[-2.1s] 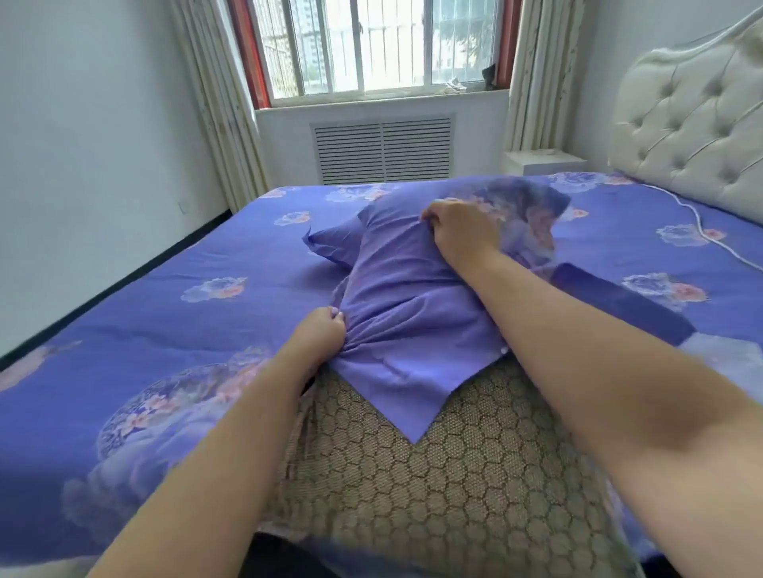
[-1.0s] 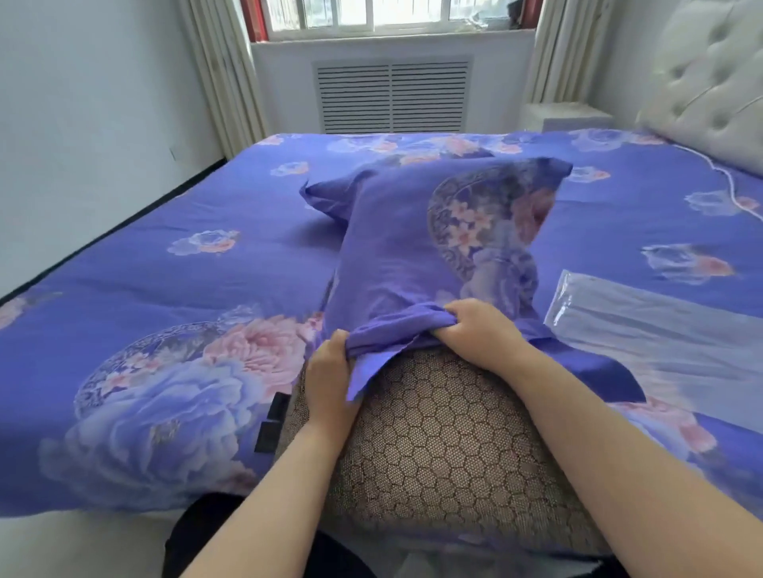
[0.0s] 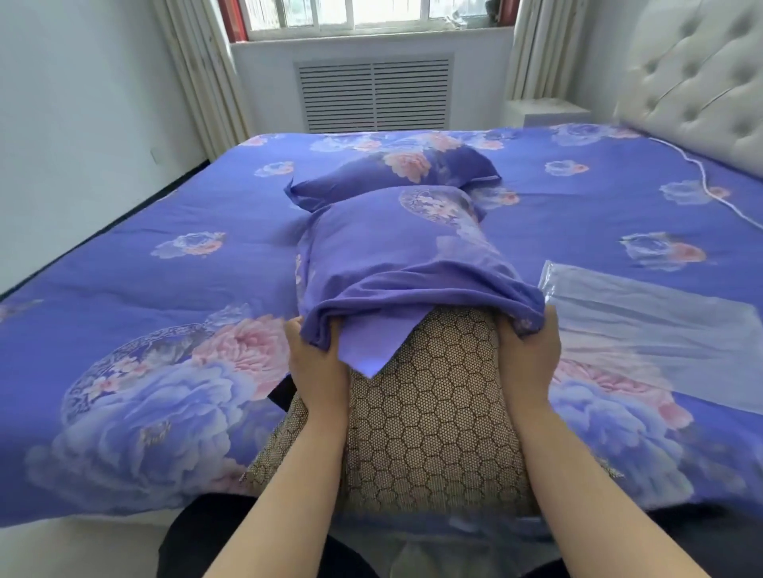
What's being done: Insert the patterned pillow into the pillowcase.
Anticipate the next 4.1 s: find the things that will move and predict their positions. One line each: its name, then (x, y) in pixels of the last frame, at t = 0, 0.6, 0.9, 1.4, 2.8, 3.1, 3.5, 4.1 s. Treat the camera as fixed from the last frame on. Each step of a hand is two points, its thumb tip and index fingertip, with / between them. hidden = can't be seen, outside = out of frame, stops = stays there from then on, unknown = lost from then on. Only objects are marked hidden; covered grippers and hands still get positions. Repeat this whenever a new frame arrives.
brown patterned pillow: (423, 399) (441, 368) (447, 380) hidden (314, 451) (323, 436) (315, 426) (288, 444)
purple floral pillowcase: (405, 262) (390, 241) (393, 257) (404, 307) (415, 307) (419, 313) (417, 319) (419, 325)
left hand: (332, 313)/(320, 331) (436, 335)/(412, 289) (366, 349)/(378, 345) (343, 377)/(305, 352) (407, 431)/(401, 423) (434, 437)/(422, 426) (436, 445)/(414, 428) (349, 409)/(345, 423)
right hand: (498, 302)/(510, 307) (498, 317)/(502, 308) (517, 331)/(524, 293) (505, 396)/(482, 374) (542, 330)/(537, 360) (562, 389)/(572, 402) (576, 406)/(587, 397) (443, 360)/(457, 323)

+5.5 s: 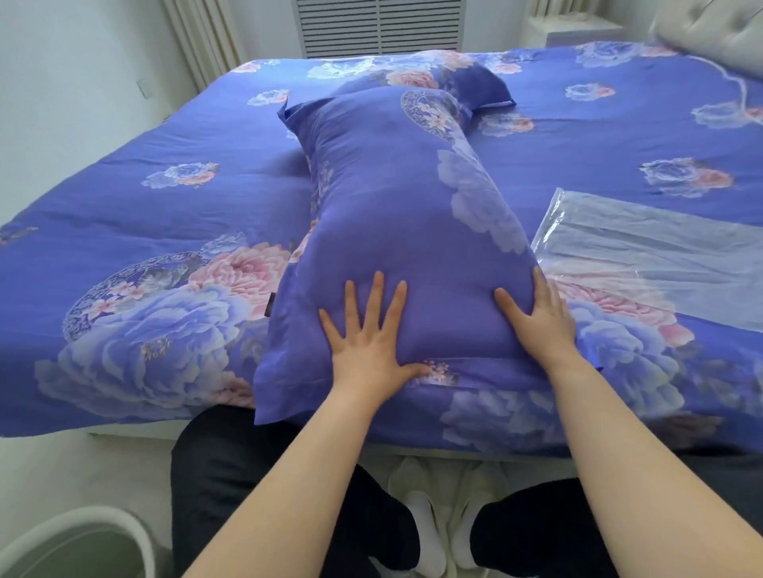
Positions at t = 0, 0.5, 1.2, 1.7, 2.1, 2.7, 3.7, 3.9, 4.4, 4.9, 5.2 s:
brown patterned pillow: hidden hidden (398, 200) (272, 269) (298, 229) (410, 276) (382, 297) (387, 294) (380, 299) (375, 291) (391, 280)
purple floral pillowcase: (405, 244) (409, 228) (346, 170) (238, 162) (251, 134) (355, 165) (346, 175) (339, 172) (336, 181) (343, 180) (336, 175)
left hand: (429, 365)/(393, 287) (340, 322)/(324, 293) (381, 229)/(366, 176) (208, 297)/(181, 235) (236, 297)/(215, 231) (286, 310)/(286, 270) (317, 234)/(314, 273) (311, 245)/(313, 280) (304, 247)/(310, 281) (312, 276)/(288, 270) (284, 299)/(287, 321)
right hand: (494, 292)/(531, 270) (499, 259)/(494, 276) (352, 265)/(340, 248) (333, 302)/(353, 326) (383, 236)/(380, 216) (327, 268)/(332, 226) (397, 235)/(417, 204) (446, 183)/(450, 183) (427, 194)/(421, 191) (423, 242)/(418, 221) (306, 360)/(294, 308)

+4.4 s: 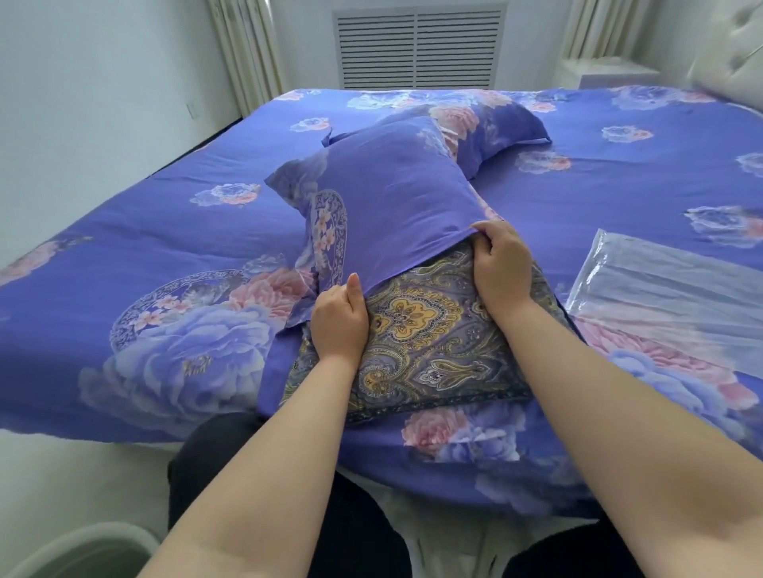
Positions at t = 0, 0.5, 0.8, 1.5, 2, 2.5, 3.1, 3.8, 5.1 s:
brown patterned pillow: (423, 334) (418, 324) (439, 316) (459, 284) (435, 256) (423, 249) (448, 243) (475, 264) (486, 275)
purple floral pillowcase: (387, 214) (394, 213) (389, 209) (401, 203) (395, 176) (394, 167) (398, 173) (402, 189) (405, 190)
left hand: (352, 277)/(354, 310) (356, 305)/(331, 297) (328, 327)/(326, 348) (333, 355)/(339, 344) (365, 328)/(360, 321) (420, 338)/(408, 322) (351, 281)/(341, 282) (372, 307)/(369, 300) (393, 319)/(377, 301)
right hand: (478, 232)/(470, 228) (471, 279)/(466, 258) (351, 393)/(342, 339) (415, 296)/(401, 286) (407, 225)/(412, 215) (395, 213)/(399, 204) (379, 246)/(368, 231) (412, 316)/(389, 267) (417, 309)/(391, 280)

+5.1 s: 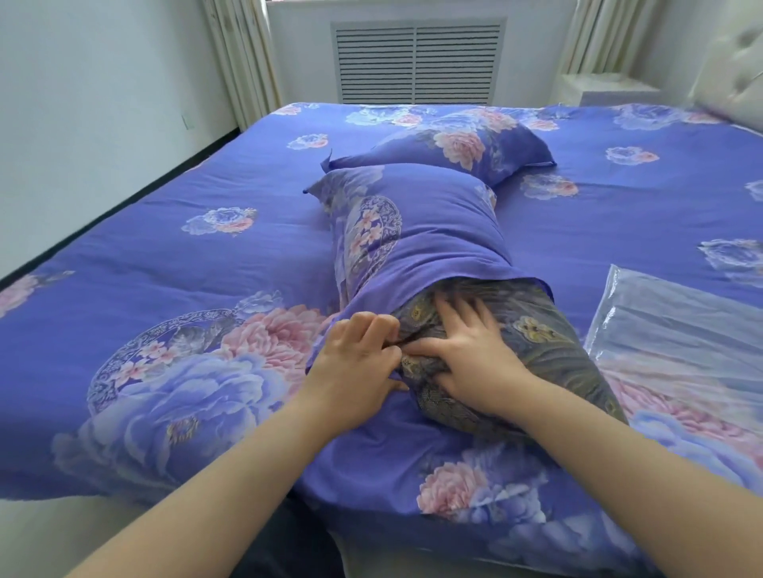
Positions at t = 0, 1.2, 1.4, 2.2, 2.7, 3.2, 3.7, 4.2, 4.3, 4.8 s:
brown patterned pillow: (507, 340) (474, 313) (460, 308) (462, 326) (480, 311) (488, 314) (495, 305) (501, 297) (498, 305) (487, 306)
purple floral pillowcase: (417, 244) (427, 232) (425, 227) (455, 268) (457, 261) (456, 280) (455, 313) (455, 335) (462, 343) (458, 338)
left hand: (404, 388)/(386, 367) (465, 376)/(495, 306) (449, 357)/(509, 300) (517, 364)/(507, 368) (470, 389)/(468, 356) (460, 341)/(465, 324) (419, 272)/(429, 263) (429, 302)/(436, 290) (451, 322)/(462, 294) (543, 434)/(534, 394)
right hand: (429, 372)/(400, 338) (555, 352)/(546, 349) (489, 350)/(475, 349) (564, 362)/(544, 353) (535, 386)/(515, 340) (518, 335)/(532, 337) (497, 293)/(524, 315) (557, 368)/(571, 397) (575, 397)/(582, 443) (551, 478)/(545, 476)

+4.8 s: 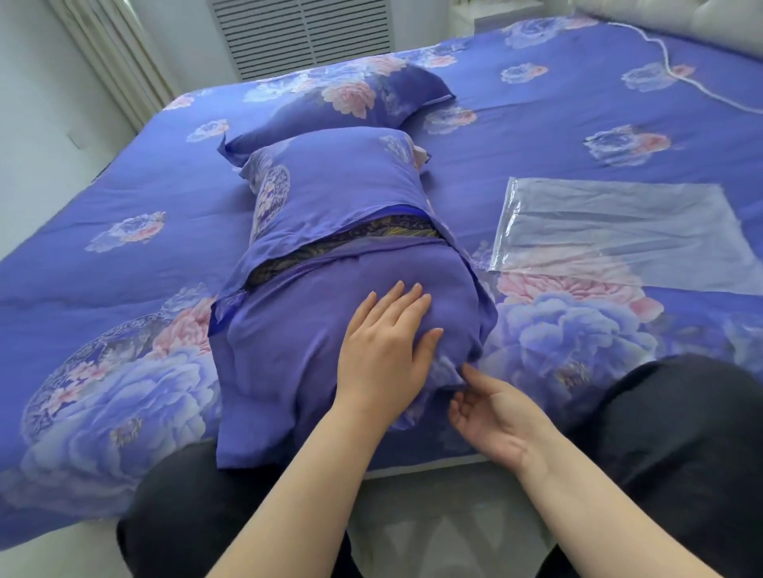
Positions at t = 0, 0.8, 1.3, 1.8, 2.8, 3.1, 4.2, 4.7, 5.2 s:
brown patterned pillow: (364, 232) (355, 245) (370, 233) hidden hidden hidden (273, 271) (286, 271) (286, 278)
purple floral pillowcase: (346, 268) (344, 272) (341, 269) (366, 264) (377, 266) (370, 260) (340, 268) (350, 260) (349, 259)
left hand: (432, 328)/(422, 299) (403, 314)/(396, 329) (424, 271)/(412, 270) (336, 190)/(344, 185) (356, 219)/(349, 219) (336, 249)/(334, 232) (260, 336)/(262, 342) (279, 333)/(269, 337) (289, 336)/(277, 332)
right hand: (452, 364)/(447, 364) (434, 343)/(419, 316) (431, 334)/(424, 332) (459, 353)/(460, 347) (453, 324)/(467, 306) (488, 300)/(493, 279) (291, 317)/(320, 323) (274, 304)/(300, 299) (293, 306)/(305, 305)

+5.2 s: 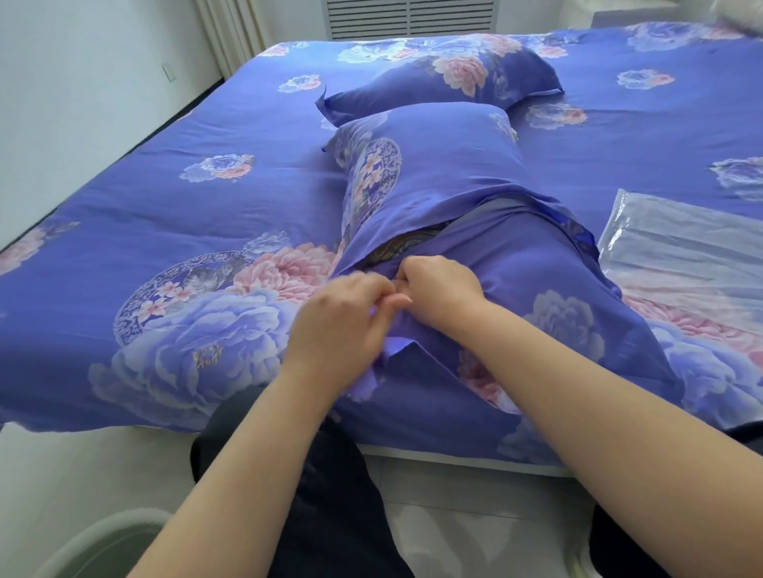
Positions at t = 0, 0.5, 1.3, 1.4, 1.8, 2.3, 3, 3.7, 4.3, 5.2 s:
purple floral pillowcase: (471, 238) (457, 237) (443, 260) (441, 265) (450, 259) (461, 251) (464, 257) (455, 249) (435, 250) (452, 252)
left hand: (402, 304)/(385, 297) (384, 369)/(385, 320) (372, 399)/(361, 396) (372, 397)/(356, 400) (380, 318)/(362, 319) (439, 253)/(418, 202) (459, 218)/(478, 184) (361, 197)/(355, 201) (350, 233)/(347, 234) (384, 197)/(379, 206)
right hand: (394, 274)/(402, 276) (362, 251)/(371, 243) (363, 232)/(408, 225) (375, 236)/(406, 219) (428, 212)/(449, 208) (501, 206)/(526, 207) (490, 195)/(502, 186) (557, 200)/(540, 202) (524, 206)/(521, 202) (503, 180)/(516, 196)

